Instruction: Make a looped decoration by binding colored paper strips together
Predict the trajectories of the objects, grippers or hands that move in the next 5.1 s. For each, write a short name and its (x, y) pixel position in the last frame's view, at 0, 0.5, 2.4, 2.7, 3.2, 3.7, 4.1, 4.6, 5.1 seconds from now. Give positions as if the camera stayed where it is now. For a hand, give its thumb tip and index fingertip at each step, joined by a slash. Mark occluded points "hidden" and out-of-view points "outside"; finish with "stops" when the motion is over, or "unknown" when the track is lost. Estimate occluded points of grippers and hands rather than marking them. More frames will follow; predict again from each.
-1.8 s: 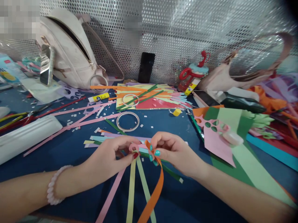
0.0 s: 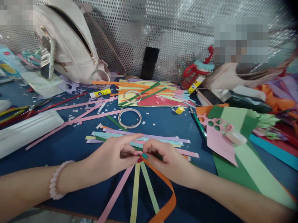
fan of joined colored paper strips: (137, 173) (128, 153) hidden hidden hidden outside (115, 199) (119, 192) (120, 181)
orange paper strip: (172, 198) (166, 199) hidden hidden hidden hidden outside outside outside
dark green paper strip: (170, 170) (170, 170) (170, 170) (170, 170) (170, 170) (170, 170) (170, 170) (170, 170) (165, 157)
light blue paper strip: (140, 148) (140, 148) (140, 148) (140, 148) (140, 148) (137, 156) (160, 165) stops
small pile of loose paper strips: (142, 138) (142, 138) (142, 138) (153, 141) (141, 140) (138, 144) (145, 145) (147, 144) (155, 147)
left hand: (142, 157)/(144, 136) (141, 136)/(141, 139) unknown
right hand: (145, 154)/(147, 158) (154, 161)/(153, 152) (170, 153)/(166, 149) (168, 141)/(159, 136) (170, 139)/(162, 137) (172, 137)/(169, 140) (174, 138)/(170, 142) (170, 141)/(166, 144) (167, 154)/(162, 152)

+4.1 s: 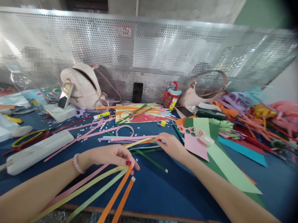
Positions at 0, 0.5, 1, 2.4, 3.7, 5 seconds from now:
fan of joined colored paper strips: (117, 173) (119, 171) (120, 167) (121, 162) (129, 169) (132, 175)
orange paper strip: (112, 202) (112, 201) (110, 201) (124, 194) (158, 195) (146, 196)
dark green paper strip: (150, 160) (150, 160) (148, 151) (174, 143) (137, 148) (138, 181)
left hand: (131, 164)/(133, 171) (133, 162)/(134, 167) (133, 158)/(135, 163) (135, 153)/(137, 149) (136, 156)/(138, 159) (135, 165)/(130, 172)
right hand: (156, 141)/(155, 145) (154, 144)/(152, 146) (153, 153)/(149, 152) (169, 138)/(165, 135) (145, 162)/(147, 166) (144, 163)/(145, 169)

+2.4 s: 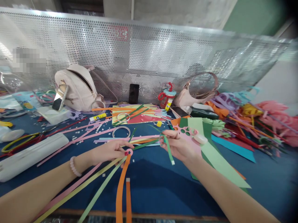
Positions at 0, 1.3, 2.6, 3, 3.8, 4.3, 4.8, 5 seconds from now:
fan of joined colored paper strips: (117, 163) (125, 170) (128, 175) (128, 179) (129, 174) (129, 174) (128, 179) (128, 179)
orange paper strip: (120, 195) (154, 194) (142, 196) (141, 199) (146, 201) (143, 201) stops
dark green paper strip: (166, 142) (132, 149) (133, 182) (134, 184) (139, 182) (136, 181) (134, 184) (133, 183)
left hand: (131, 154)/(133, 150) (132, 157)/(134, 159) (131, 166)/(126, 173) (130, 170)/(124, 174) (134, 161)/(126, 168) (130, 161)/(124, 169) (130, 165)/(124, 169) (130, 165)/(124, 169)
right hand: (164, 138)/(160, 135) (141, 162)/(143, 166) (140, 163)/(140, 169) (137, 166)/(136, 167) (140, 155)/(140, 156) (139, 158)/(135, 159) (139, 158)/(135, 161) (138, 159)/(135, 161)

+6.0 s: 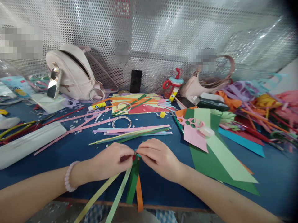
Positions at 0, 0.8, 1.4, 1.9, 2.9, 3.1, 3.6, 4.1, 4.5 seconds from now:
fan of joined colored paper strips: (128, 172) (128, 172) (127, 169) (130, 167) (129, 166) (129, 166) (129, 167) (129, 166) (128, 174)
orange paper strip: (140, 197) (139, 197) (142, 193) (152, 194) (150, 193) (150, 194) (148, 195) (148, 196) (144, 197)
dark green paper strip: (133, 183) (134, 180) (133, 185) (148, 185) (156, 176) (153, 181) (152, 184) (152, 184) (158, 192)
left hand: (129, 158)/(123, 161) (131, 156)/(123, 163) (132, 151)/(132, 159) (135, 151)/(139, 150) (134, 154)/(139, 141) (133, 155)/(140, 142) (131, 155)/(140, 141) (132, 153)/(139, 142) (133, 158)/(141, 147)
right hand: (140, 155)/(136, 156) (150, 139)/(148, 144) (140, 152)/(138, 152) (141, 152)/(145, 157) (140, 153)/(142, 148) (139, 155)/(142, 152) (139, 158)/(140, 156) (139, 158)/(140, 157) (142, 152)/(142, 153)

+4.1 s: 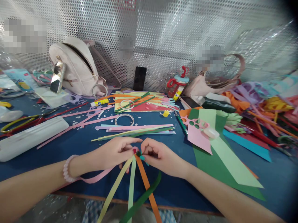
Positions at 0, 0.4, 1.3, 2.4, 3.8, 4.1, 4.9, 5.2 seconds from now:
fan of joined colored paper strips: (132, 165) (131, 173) (130, 170) (131, 164) (133, 178) (133, 179) (132, 183) (132, 184)
orange paper strip: (151, 195) (147, 197) (144, 197) (151, 193) (150, 197) (148, 198) (146, 201) (146, 201)
dark green paper strip: (156, 184) (162, 192) (158, 186) (156, 183) (159, 195) (159, 195) (160, 199) (162, 202)
light blue paper strip: (161, 133) (161, 133) (154, 131) (144, 145) (117, 139) (119, 141) (123, 143) (124, 144)
left hand: (135, 151)/(143, 141) (137, 157)/(144, 145) (137, 156)/(142, 151) (138, 147)/(138, 152) (133, 159)/(128, 167) (136, 161)/(131, 170) (134, 164)/(131, 173) (135, 167)/(130, 175)
right hand: (143, 157)/(144, 155) (146, 151)/(146, 152) (164, 132)/(160, 132) (147, 154)/(154, 157) (145, 157)/(145, 161) (146, 158)/(146, 163) (145, 162)/(150, 168) (146, 163)/(152, 168)

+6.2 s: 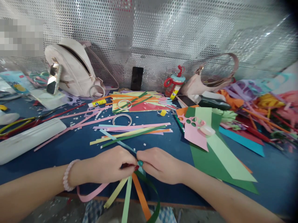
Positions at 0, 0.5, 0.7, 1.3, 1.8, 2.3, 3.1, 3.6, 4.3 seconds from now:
fan of joined colored paper strips: (129, 183) (129, 184) (129, 182) (129, 172) (128, 165) (127, 165) (127, 167) (129, 172) (124, 150)
orange paper strip: (142, 199) (142, 200) (142, 198) (143, 193) (143, 190) (143, 189) (142, 191) (144, 192) (137, 184)
dark green paper strip: (157, 198) (157, 198) (157, 198) (156, 187) (154, 184) (154, 182) (155, 184) (155, 183) (147, 168)
light blue paper strip: (121, 144) (121, 144) (121, 143) (138, 153) (142, 147) (136, 146) (136, 148) (138, 153) (142, 141)
left hand: (130, 166)/(126, 174) (130, 167)/(124, 172) (130, 166)/(124, 170) (134, 155)/(126, 163) (131, 149)/(144, 145) (132, 150)/(144, 146) (132, 151)/(144, 145) (135, 159)/(143, 143) (130, 137)/(131, 141)
right hand: (142, 162)/(146, 168) (143, 162)/(147, 167) (145, 162)/(148, 166) (143, 151)/(142, 155) (149, 154)/(150, 158) (142, 158)/(137, 157) (143, 159)/(135, 160) (146, 156)/(137, 157) (153, 146)/(146, 143)

